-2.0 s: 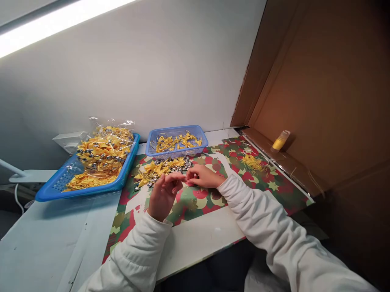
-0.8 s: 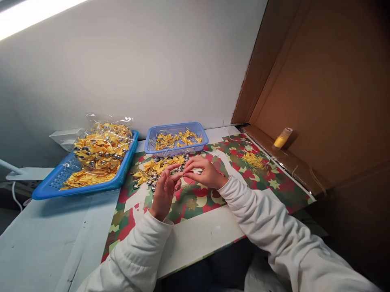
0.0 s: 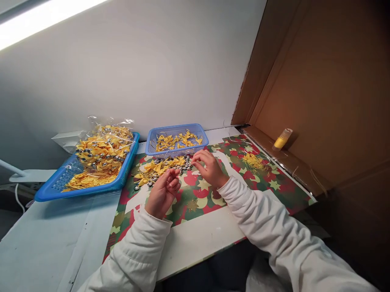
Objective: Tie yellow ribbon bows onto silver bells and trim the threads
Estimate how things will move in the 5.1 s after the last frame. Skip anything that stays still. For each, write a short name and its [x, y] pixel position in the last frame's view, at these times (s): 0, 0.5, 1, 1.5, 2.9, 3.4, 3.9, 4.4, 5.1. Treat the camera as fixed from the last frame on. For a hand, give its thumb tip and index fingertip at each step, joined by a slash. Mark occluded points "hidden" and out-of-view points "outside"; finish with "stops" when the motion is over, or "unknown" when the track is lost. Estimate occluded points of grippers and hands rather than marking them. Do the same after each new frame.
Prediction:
needle with yellow thread: [185, 166] [185, 169] [187, 175] [193, 163] [184, 173] [182, 171] [185, 177] [183, 176] [181, 177]
left hand: [173, 169]/[174, 172] [171, 168]/[174, 166] [191, 178]/[190, 181] [188, 179]/[185, 169] [184, 176]/[182, 174] [173, 169]/[179, 167] [188, 180]/[188, 182] [185, 177]/[186, 182] [181, 175]/[181, 181]
right hand: [191, 161]/[192, 166] [187, 169]/[189, 172] [187, 170]/[187, 173] [195, 161]/[192, 164] [185, 174]/[185, 177] [184, 175]/[185, 177] [185, 174]/[185, 177] [183, 176]/[186, 178] [180, 180]/[183, 179]

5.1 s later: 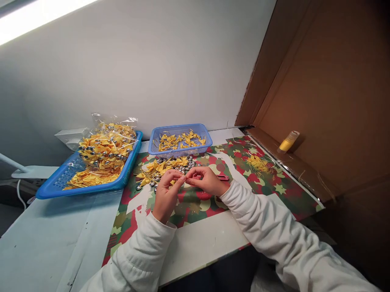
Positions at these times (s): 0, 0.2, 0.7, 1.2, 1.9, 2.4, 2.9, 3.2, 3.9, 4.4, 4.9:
left hand: [184, 176]/[185, 182] [182, 176]/[182, 183] [182, 180]/[182, 190] [183, 182]/[180, 189] [180, 174]/[180, 187] [178, 174]/[173, 187] [194, 181]/[195, 185] [183, 173]/[187, 177] [192, 178]/[191, 178] [186, 174]/[186, 174] [193, 180]/[193, 183]
right hand: [183, 181]/[186, 180] [185, 179]/[189, 180] [188, 180]/[189, 182] [188, 180]/[190, 183] [189, 179]/[192, 182] [194, 176]/[195, 178] [195, 179]/[197, 181] [194, 178]/[196, 181] [191, 178]/[191, 180] [192, 175]/[191, 178] [195, 171]/[190, 170]

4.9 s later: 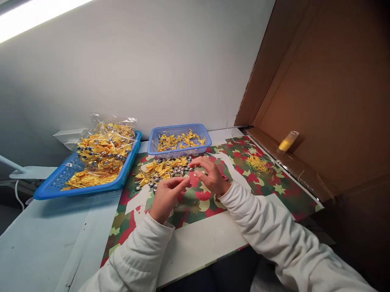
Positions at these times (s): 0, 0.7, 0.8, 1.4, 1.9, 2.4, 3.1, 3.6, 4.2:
left hand: [192, 180]/[192, 183] [184, 175]/[184, 174] [185, 178]/[185, 178] [188, 181]/[186, 187] [183, 178]/[182, 184] [183, 183]/[181, 191] [182, 182]/[180, 188] stops
right hand: [194, 171]/[189, 170] [187, 177]/[186, 179] [187, 177]/[187, 179] [185, 179]/[186, 181] [183, 180]/[187, 183] [184, 181]/[188, 183] [182, 179]/[187, 183] [182, 180]/[183, 181] [180, 182]/[184, 181]

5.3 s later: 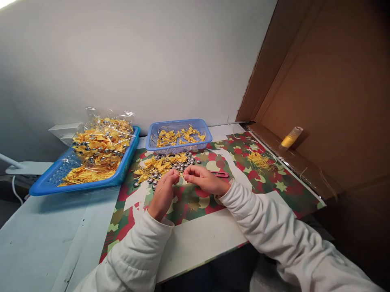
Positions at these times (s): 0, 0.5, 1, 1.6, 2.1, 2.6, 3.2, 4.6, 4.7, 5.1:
left hand: [177, 174]/[175, 183] [179, 175]/[178, 181] [186, 175]/[184, 182] [186, 175]/[186, 181] [178, 174]/[181, 174] [179, 175]/[180, 173] [178, 175]/[178, 173] [177, 175]/[178, 174] [181, 175]/[181, 176] [185, 177]/[179, 186]
right hand: [182, 177]/[185, 179] [184, 177]/[186, 179] [182, 176]/[187, 178] [187, 176]/[189, 179] [186, 178]/[182, 179] [182, 182]/[184, 185] [181, 184]/[182, 187] [183, 181]/[185, 184] [184, 181]/[186, 184] [184, 179]/[188, 183]

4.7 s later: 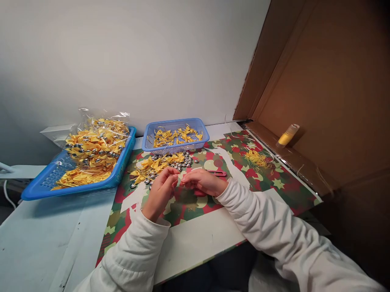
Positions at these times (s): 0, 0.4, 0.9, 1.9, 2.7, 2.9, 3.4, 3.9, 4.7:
needle with yellow thread: [180, 180] [182, 179] [182, 179] [185, 178] [184, 178] [183, 178] [183, 178] [188, 182] [194, 187]
left hand: [178, 175]/[179, 176] [182, 177]/[177, 186] [181, 176]/[176, 187] [189, 179]/[188, 190] [183, 176]/[180, 187] [183, 176]/[180, 187] [182, 176]/[177, 187] [189, 182]/[192, 190] [192, 180]/[190, 197]
right hand: [181, 181]/[183, 184] [182, 179]/[185, 183] [186, 180]/[186, 182] [187, 181]/[187, 182] [190, 180]/[189, 181] [189, 179]/[188, 181] [191, 179]/[191, 181] [191, 179]/[194, 182] [207, 177]/[211, 167]

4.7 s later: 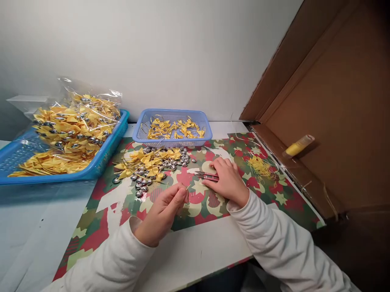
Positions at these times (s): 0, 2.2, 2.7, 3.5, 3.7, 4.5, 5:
needle with yellow thread: [188, 195] [187, 205] [192, 202] [190, 206] stops
yellow ribbon bow: hidden hidden hidden hidden [155, 175] [153, 165] [187, 191]
left hand: [186, 188]/[181, 206] [219, 249]/[208, 252] [221, 250]/[209, 253] [156, 175]/[160, 171] [158, 174]/[157, 175] [160, 169]/[151, 167] [184, 192]/[184, 190]
right hand: [203, 180]/[209, 169] [184, 208]/[183, 220] [197, 187]/[197, 193] [201, 179]/[199, 180] [201, 179]/[199, 180] [200, 180]/[198, 182] [196, 187]/[194, 189]

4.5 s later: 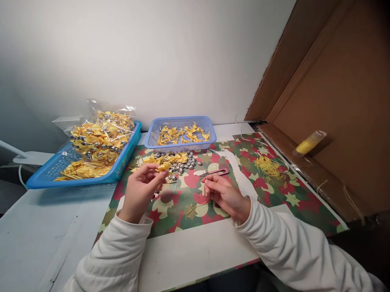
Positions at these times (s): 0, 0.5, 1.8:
yellow ribbon bow: [162, 168] [193, 191] [195, 191]
left hand: [168, 172]/[160, 170] [190, 192]/[191, 190] [194, 192]/[193, 179]
right hand: [204, 181]/[203, 182] [201, 187]/[200, 189] [205, 193]/[198, 196]

